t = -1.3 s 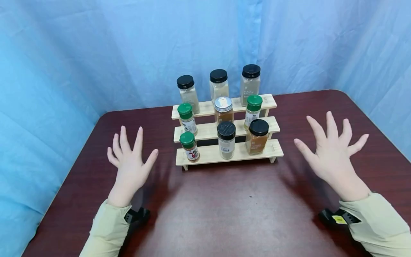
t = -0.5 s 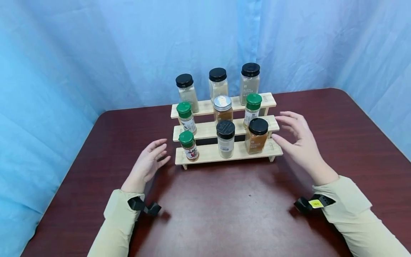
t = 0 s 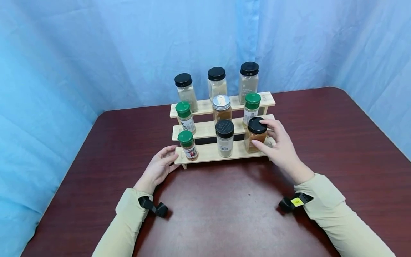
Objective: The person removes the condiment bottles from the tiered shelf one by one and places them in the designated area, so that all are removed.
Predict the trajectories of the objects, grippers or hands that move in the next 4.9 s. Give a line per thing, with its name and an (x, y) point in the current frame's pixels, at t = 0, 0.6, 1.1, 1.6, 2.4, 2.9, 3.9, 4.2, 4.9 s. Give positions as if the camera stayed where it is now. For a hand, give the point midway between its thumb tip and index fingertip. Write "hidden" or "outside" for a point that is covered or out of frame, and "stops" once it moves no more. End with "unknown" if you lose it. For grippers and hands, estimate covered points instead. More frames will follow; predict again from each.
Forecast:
square jar of brown spice with black lid: (256, 135) (256, 135) (256, 135) (257, 135) (293, 114) (300, 109) (289, 110) stops
right hand: (259, 131) (257, 134) (257, 133) (259, 133) (295, 112) (301, 106) (291, 106) stops

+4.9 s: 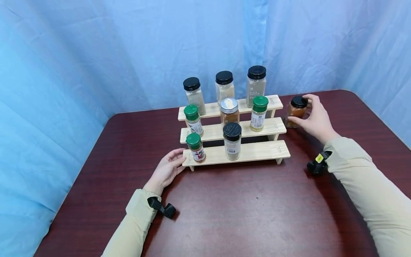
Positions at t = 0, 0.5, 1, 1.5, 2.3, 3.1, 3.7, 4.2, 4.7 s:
right hand: (299, 107) (309, 105) (310, 115) (304, 119) (269, 131) (242, 137) (236, 141) stops

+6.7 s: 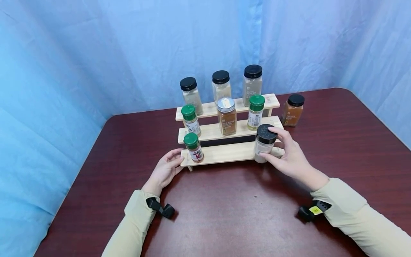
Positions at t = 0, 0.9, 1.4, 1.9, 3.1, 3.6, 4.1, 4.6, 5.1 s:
round shaker of pale spice with black lid: (265, 143) (299, 137) (310, 132) (322, 122) (321, 110) (318, 109) stops
right hand: (268, 142) (305, 136) (314, 129) (327, 116) (326, 105) (324, 103) (322, 102) (322, 102) (323, 99)

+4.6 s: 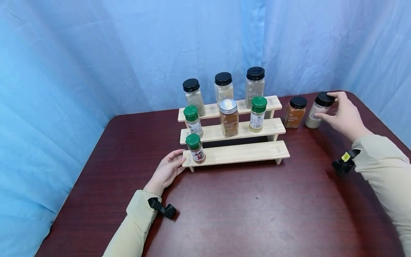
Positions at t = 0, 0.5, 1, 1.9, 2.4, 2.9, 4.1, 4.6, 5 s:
right hand: (324, 104) (325, 101) (326, 95) (271, 115) (243, 127) (220, 135) (199, 149) stops

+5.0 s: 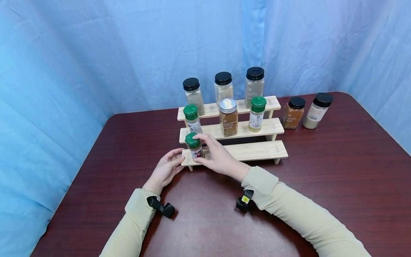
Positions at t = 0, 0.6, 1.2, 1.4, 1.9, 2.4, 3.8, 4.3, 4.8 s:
small green-capped bottle of red spice: (195, 146) (195, 146) (198, 150) (201, 150) (207, 154) (217, 157) (277, 144) (297, 135) (320, 129)
right hand: (198, 147) (198, 146) (201, 148) (203, 148) (210, 153) (221, 156) (284, 141) (304, 130) (326, 123)

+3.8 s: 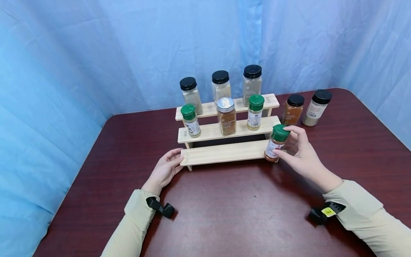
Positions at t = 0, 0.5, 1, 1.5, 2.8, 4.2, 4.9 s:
small green-capped bottle of red spice: (276, 143) (295, 133) (318, 126) (336, 119) (335, 112) (337, 109) (337, 109)
right hand: (282, 139) (303, 128) (325, 121) (343, 113) (342, 109) (344, 102) (342, 93)

